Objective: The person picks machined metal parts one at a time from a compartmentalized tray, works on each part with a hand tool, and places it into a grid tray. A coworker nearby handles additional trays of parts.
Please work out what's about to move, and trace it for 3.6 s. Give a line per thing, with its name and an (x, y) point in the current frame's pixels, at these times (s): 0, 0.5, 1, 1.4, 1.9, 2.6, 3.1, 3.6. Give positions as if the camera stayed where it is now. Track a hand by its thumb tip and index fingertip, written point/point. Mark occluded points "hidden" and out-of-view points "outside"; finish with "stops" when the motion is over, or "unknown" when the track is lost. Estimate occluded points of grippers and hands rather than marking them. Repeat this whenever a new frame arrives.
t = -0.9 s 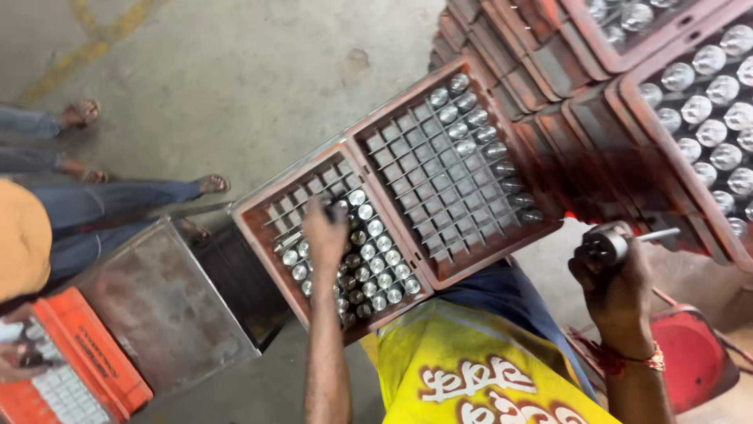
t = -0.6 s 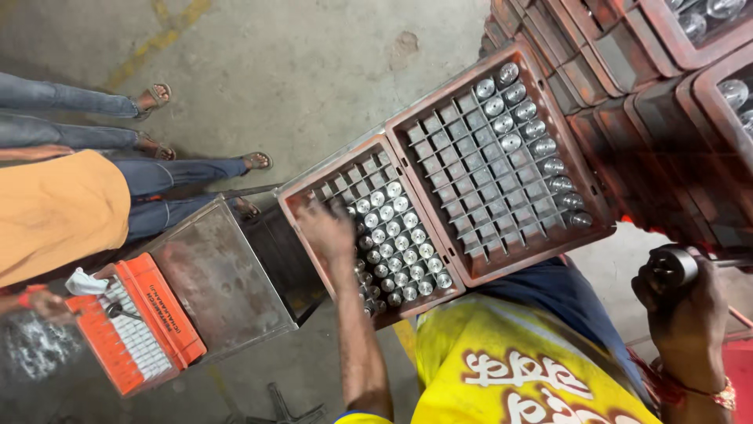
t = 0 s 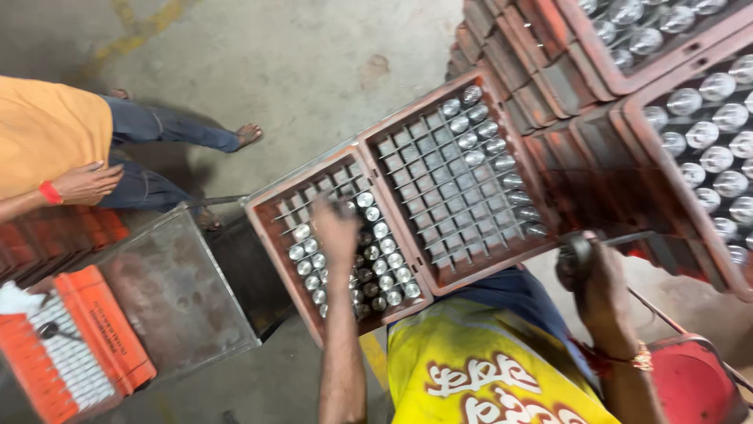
round metal gauge tool with rod handle: (576, 259) (596, 275) (510, 265) (458, 278) (592, 223) (603, 268) (578, 252) (482, 261)
machined metal cylinder: (341, 210) (303, 231) stops
machined metal cylinder: (474, 158) (470, 162) (459, 289) (436, 295) (292, 236) stops
machined metal cylinder: (467, 140) (467, 140) (467, 140) (467, 140) (467, 140) (469, 140) (415, 179) (443, 273)
left hand: (345, 204)/(335, 197) (462, 164)/(459, 158) (482, 278)/(470, 272) (464, 297)/(460, 287) (291, 238)/(273, 214) (467, 165)/(460, 134) (428, 187)/(415, 174) (463, 253)/(448, 255)
right hand: (595, 237)/(578, 246) (621, 255)/(596, 263) (505, 254)/(500, 260) (452, 278)/(456, 282) (622, 194)/(603, 215) (624, 247)/(607, 251) (591, 233)/(581, 239) (489, 251)/(485, 251)

